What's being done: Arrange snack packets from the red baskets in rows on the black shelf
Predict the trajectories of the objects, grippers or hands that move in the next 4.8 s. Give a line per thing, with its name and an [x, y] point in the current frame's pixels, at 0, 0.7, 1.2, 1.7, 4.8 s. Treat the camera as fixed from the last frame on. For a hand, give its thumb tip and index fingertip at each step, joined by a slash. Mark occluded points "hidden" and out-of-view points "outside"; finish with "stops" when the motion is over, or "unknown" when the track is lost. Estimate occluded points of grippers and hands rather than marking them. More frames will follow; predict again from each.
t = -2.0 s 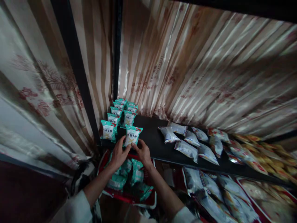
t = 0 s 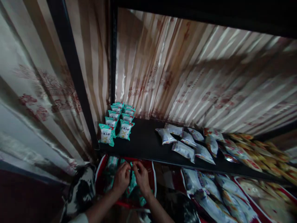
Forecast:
teal snack packet: [131, 178] [136, 192] [140, 186] [132, 164] [121, 137]
left hand: [127, 171]/[132, 169] [132, 199]/[134, 188] [133, 190]/[133, 177] [126, 167]/[126, 163] [121, 193]/[122, 190]
right hand: [135, 164]/[132, 165] [137, 191]/[133, 183] [141, 172]/[139, 174] [137, 168]/[133, 161] [140, 171]/[142, 166]

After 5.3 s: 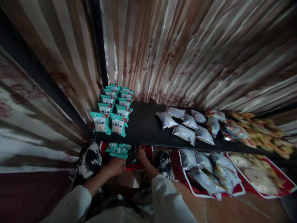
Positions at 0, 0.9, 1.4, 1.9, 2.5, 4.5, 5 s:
teal snack packet: [134, 155] [137, 164] [146, 145] [151, 127] [148, 96] [137, 94] [137, 94]
left hand: [124, 168]/[126, 167] [133, 156]/[131, 149] [137, 140]/[132, 134] [145, 131]/[145, 118] [148, 108]/[146, 102] [123, 151]/[123, 148] [127, 145]/[126, 145]
right hand: [137, 152]/[138, 144] [144, 153]/[141, 140] [151, 144]/[152, 143] [152, 133]/[153, 123] [146, 107]/[146, 104] unknown

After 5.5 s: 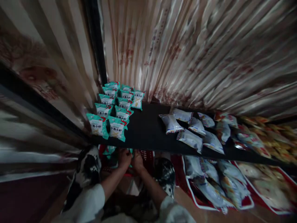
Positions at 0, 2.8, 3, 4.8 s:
teal snack packet: [130, 158] [139, 105] stops
left hand: [129, 154]/[131, 155] [139, 118]/[138, 112] [139, 127]/[139, 121] [119, 164]/[120, 163]

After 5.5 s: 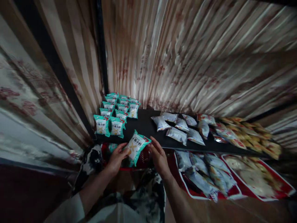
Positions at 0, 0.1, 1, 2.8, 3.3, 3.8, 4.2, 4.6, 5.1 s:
teal snack packet: [136, 147] [137, 143] [137, 119] [134, 117] stops
teal snack packet: hidden hidden hidden hidden [120, 153] [125, 155] [126, 155] [129, 152] [136, 143]
left hand: [129, 148]/[128, 144] [132, 146]/[129, 141] [136, 129]/[133, 121] unknown
right hand: [151, 145]/[150, 137] [147, 145]/[145, 140] [139, 123]/[140, 118] unknown

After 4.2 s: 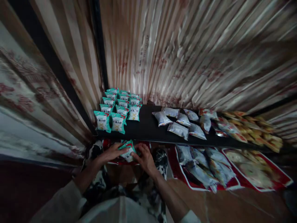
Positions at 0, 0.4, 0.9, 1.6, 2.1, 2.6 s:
teal snack packet: [127, 151] [131, 147] [137, 138] [140, 127] [138, 129] [139, 120]
left hand: [129, 150]/[129, 148] [125, 140]/[128, 142] [129, 140]/[131, 137] [136, 132]/[135, 131] [137, 131]/[134, 125] [136, 133]/[133, 122]
right hand: [132, 153]/[133, 148] [139, 143]/[141, 137] [143, 142]/[143, 139] [142, 129]/[142, 130] [143, 134]/[147, 125] [140, 125]/[143, 122]

